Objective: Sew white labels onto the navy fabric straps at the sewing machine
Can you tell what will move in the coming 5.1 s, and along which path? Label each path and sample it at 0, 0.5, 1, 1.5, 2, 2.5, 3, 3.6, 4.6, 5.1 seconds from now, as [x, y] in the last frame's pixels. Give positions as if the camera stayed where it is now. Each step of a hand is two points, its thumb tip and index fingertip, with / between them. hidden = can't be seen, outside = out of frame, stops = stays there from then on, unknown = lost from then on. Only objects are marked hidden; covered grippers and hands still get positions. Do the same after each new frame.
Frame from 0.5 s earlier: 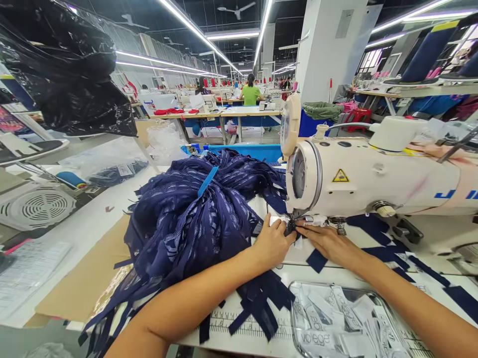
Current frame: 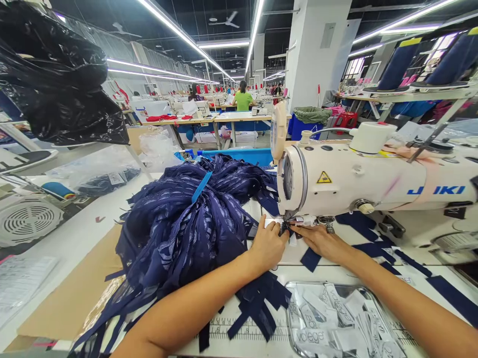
navy fabric strap: [282, 228] [271, 228] [280, 232] stops
left hand: [282, 240]/[286, 233] [261, 228]/[269, 227] [280, 237]/[281, 234] [286, 238]/[286, 239] [281, 238]/[281, 239] [278, 239]/[282, 241] [280, 241]/[283, 239] [275, 233]/[277, 230] [278, 228]/[279, 223] [277, 227]/[279, 222]
right hand: [305, 236]/[288, 229] [297, 245]/[288, 237] [291, 239]/[290, 237] [297, 236]/[290, 239] [302, 243]/[290, 243] [303, 243]/[289, 241] [301, 242]/[289, 238] [298, 236]/[290, 227] [307, 246]/[297, 248] [308, 245]/[297, 248]

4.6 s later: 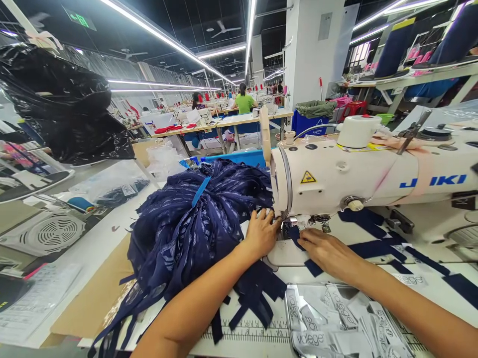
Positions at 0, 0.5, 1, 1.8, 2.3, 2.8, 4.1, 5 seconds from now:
small navy fabric tab: [294, 235] [293, 234] [292, 232] [304, 229] stops
small navy fabric tab: [314, 267] [314, 267] [314, 267] [314, 267] [363, 279] [364, 308] [336, 290] [320, 264]
left hand: [278, 228]/[280, 223] [278, 227]/[280, 222] [277, 223]/[279, 218] [280, 247]/[289, 245] [345, 283]/[341, 268] [360, 310]/[339, 304] [341, 314]/[338, 317] [267, 258]/[265, 261]
right hand: [308, 246]/[298, 249] [309, 245]/[299, 248] [307, 240]/[296, 240] [370, 248]/[362, 249] [365, 268]/[351, 273] [354, 282]/[365, 300] [365, 295]/[339, 284] [316, 257]/[321, 257]

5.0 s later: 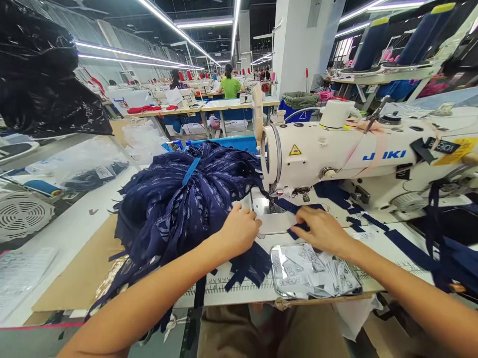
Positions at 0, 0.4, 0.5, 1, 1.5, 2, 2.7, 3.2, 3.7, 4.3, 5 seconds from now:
small navy fabric tab: [298, 231] [297, 230] [297, 228] [298, 233] [298, 235] [294, 231] [332, 214] [311, 219] [313, 217] hidden hidden
navy fabric strap: hidden hidden hidden hidden hidden hidden hidden [232, 199] [270, 230] [269, 214] [263, 216]
white label: hidden hidden hidden hidden hidden hidden hidden hidden hidden [304, 231] [272, 214]
left hand: [254, 228]/[252, 230] [279, 236]/[282, 241] [288, 235]/[291, 241] [293, 241]/[294, 253] [293, 242]/[299, 255] [291, 244]/[291, 254] [256, 220]/[258, 222] [230, 215]/[230, 218] [268, 229]/[267, 234] [278, 215]/[274, 220] [278, 218]/[274, 220]
right hand: [295, 224]/[299, 224] [297, 227]/[299, 235] [300, 226]/[302, 233] [307, 237]/[299, 246] [303, 234]/[306, 242] [300, 239]/[301, 252] [331, 224]/[336, 237] [321, 223]/[319, 225] [313, 245]/[310, 243] [307, 225]/[307, 231] [275, 210]/[278, 219]

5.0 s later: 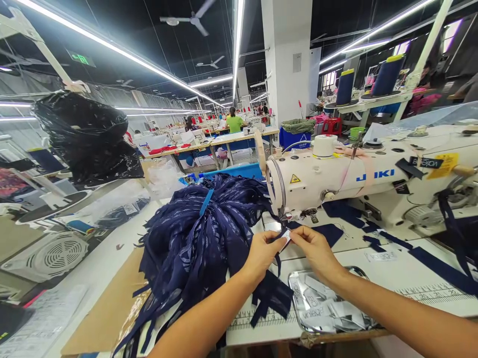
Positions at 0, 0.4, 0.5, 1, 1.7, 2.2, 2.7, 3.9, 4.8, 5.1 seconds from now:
small navy fabric tab: hidden [327, 240] [327, 239] [313, 242] [295, 246] [294, 248] [294, 249] [290, 245] [289, 234] [291, 234]
navy fabric strap: [278, 239] [267, 242] [280, 233] [293, 245] [289, 246] [288, 247] [289, 248] [285, 244] [284, 234] [285, 233]
left hand: [292, 240]/[289, 243] [279, 242]/[280, 247] [282, 239]/[283, 245] [293, 249]/[286, 254] [290, 248]/[287, 252] [291, 252]/[287, 256] [292, 252]/[287, 256] [285, 256]/[286, 257] [290, 247]/[293, 246] [290, 244]/[293, 244]
right hand: [288, 232]/[293, 242] [322, 233]/[323, 236] [327, 235]/[329, 237] [317, 242]/[318, 252] [296, 239]/[299, 247] [301, 249]/[293, 250] [310, 255]/[299, 256] [308, 249]/[290, 244] [307, 237]/[289, 233] [309, 236]/[289, 232]

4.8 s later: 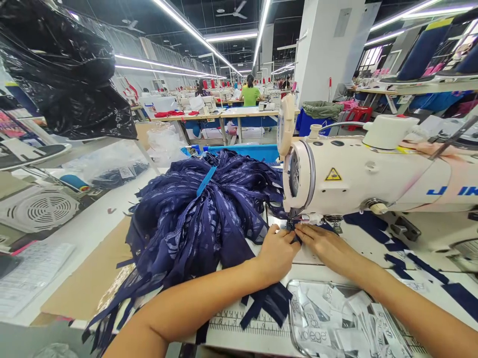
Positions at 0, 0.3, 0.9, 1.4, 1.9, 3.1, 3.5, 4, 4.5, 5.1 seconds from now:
navy fabric strap: [288, 233] [290, 231] [289, 227] [289, 226] [283, 224] [286, 227] [284, 223] [283, 223] [281, 221] [284, 223]
left hand: [293, 249]/[296, 247] [294, 246]/[296, 245] [294, 240]/[298, 239] [295, 241]/[299, 234] [281, 232]/[285, 226] [281, 245]/[291, 237] [277, 243]/[291, 235] [276, 237]/[289, 229] [278, 231]/[276, 222] [282, 227]/[284, 220]
right hand: [316, 241]/[295, 233] [317, 240]/[294, 230] [316, 236]/[294, 226] [310, 232]/[294, 225] [301, 244]/[292, 233] [309, 241]/[295, 236] [308, 241]/[295, 235] [302, 242]/[293, 230] [302, 233]/[299, 223] [317, 243]/[303, 242]

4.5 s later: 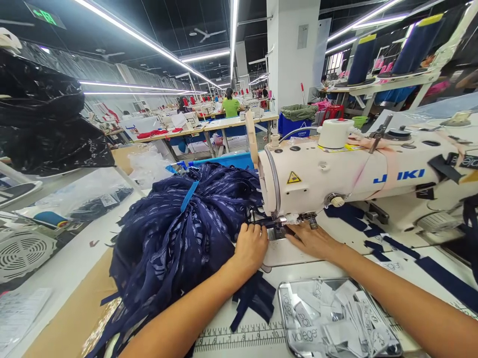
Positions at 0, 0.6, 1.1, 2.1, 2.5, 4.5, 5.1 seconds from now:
small navy fabric tab: [285, 230] [289, 235] [285, 236] [291, 232] [286, 233] hidden [298, 229]
navy fabric strap: hidden hidden hidden hidden hidden [253, 236] [279, 260]
left hand: [266, 237]/[263, 229] [269, 233]/[271, 226] [270, 232]/[272, 225] [215, 224]/[216, 224] [215, 256]/[218, 239] outside [258, 286]/[265, 288]
right hand: [288, 235]/[285, 226] [304, 243]/[292, 244] [301, 243]/[291, 246] [309, 233]/[297, 232] [306, 236]/[299, 242] [246, 226]/[242, 225] [293, 267]/[279, 254]

